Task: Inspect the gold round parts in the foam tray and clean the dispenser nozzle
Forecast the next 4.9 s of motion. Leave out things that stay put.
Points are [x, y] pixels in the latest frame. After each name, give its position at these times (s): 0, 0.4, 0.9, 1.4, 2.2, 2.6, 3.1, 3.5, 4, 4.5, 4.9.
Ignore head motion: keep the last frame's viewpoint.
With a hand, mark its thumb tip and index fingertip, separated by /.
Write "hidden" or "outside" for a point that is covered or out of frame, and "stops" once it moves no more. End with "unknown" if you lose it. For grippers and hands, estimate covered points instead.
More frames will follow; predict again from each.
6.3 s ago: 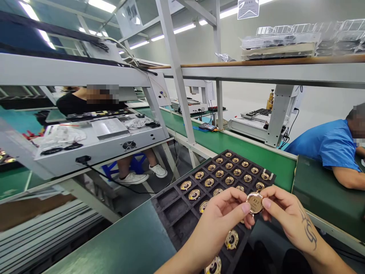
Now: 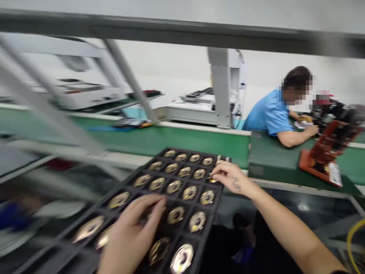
gold round part: [213, 178] [193, 228] [191, 225] [195, 227] [198, 229] [197, 228] [198, 227] [198, 227] [199, 227] [199, 224] [193, 224]
left hand: [163, 204]/[162, 203] [187, 226]/[195, 222] [186, 232]/[186, 223] [185, 228]/[191, 227] [189, 236]/[187, 239] [189, 240]/[185, 242] [187, 241]/[184, 240] [188, 238]/[187, 238] [189, 236]/[189, 237] [190, 231]/[190, 235] [188, 227]/[187, 229]
right hand: [211, 178]/[210, 180] [198, 219]/[186, 231] [201, 221]/[198, 216] [203, 221]/[200, 219] [207, 220]/[202, 218] [204, 224]/[203, 221] [206, 224]/[203, 221] [206, 224]/[202, 221] [206, 223]/[204, 221] [207, 220]/[202, 220] [200, 218]/[198, 209]

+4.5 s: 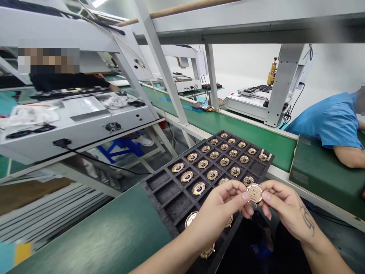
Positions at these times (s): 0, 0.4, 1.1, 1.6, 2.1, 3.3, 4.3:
gold round part: [254, 193] [247, 191] [259, 165] [256, 168] stops
gold round part: [232, 141] [232, 141] [232, 141] [232, 141] [230, 142] [244, 188] [252, 192]
left hand: [254, 193]/[248, 198] [246, 191]/[244, 193] [231, 180]/[236, 180] [228, 179]/[232, 182] [227, 182]/[231, 184] [247, 188]/[242, 187] [251, 192]/[250, 195]
right hand: [262, 193]/[255, 193] [255, 190]/[250, 183] [259, 161]/[257, 163] [252, 159]/[250, 162] [227, 140]/[231, 141] [251, 187]/[249, 184] [260, 194]/[256, 187]

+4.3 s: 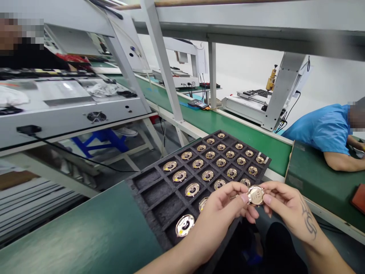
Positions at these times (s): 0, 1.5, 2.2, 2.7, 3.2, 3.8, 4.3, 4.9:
left hand: [255, 194]/[252, 197] [260, 197]/[256, 201] [260, 198]/[254, 200] [260, 200]/[254, 202] [261, 201]/[255, 201] [260, 200]/[255, 201] [260, 200]/[255, 202] [257, 197]/[252, 200]
right hand: [262, 197]/[256, 189] [264, 195]/[257, 192] [264, 199]/[257, 193] [263, 201]/[255, 197] [263, 201]/[255, 196] [265, 203]/[257, 198] [266, 203]/[256, 196] [264, 199]/[254, 195]

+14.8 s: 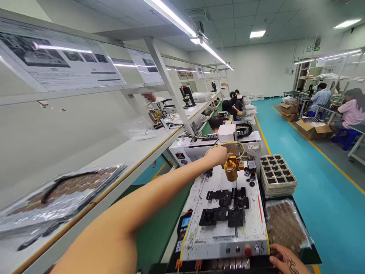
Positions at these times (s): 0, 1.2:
right hand: [271, 256]/[267, 248] [263, 252]/[259, 248]

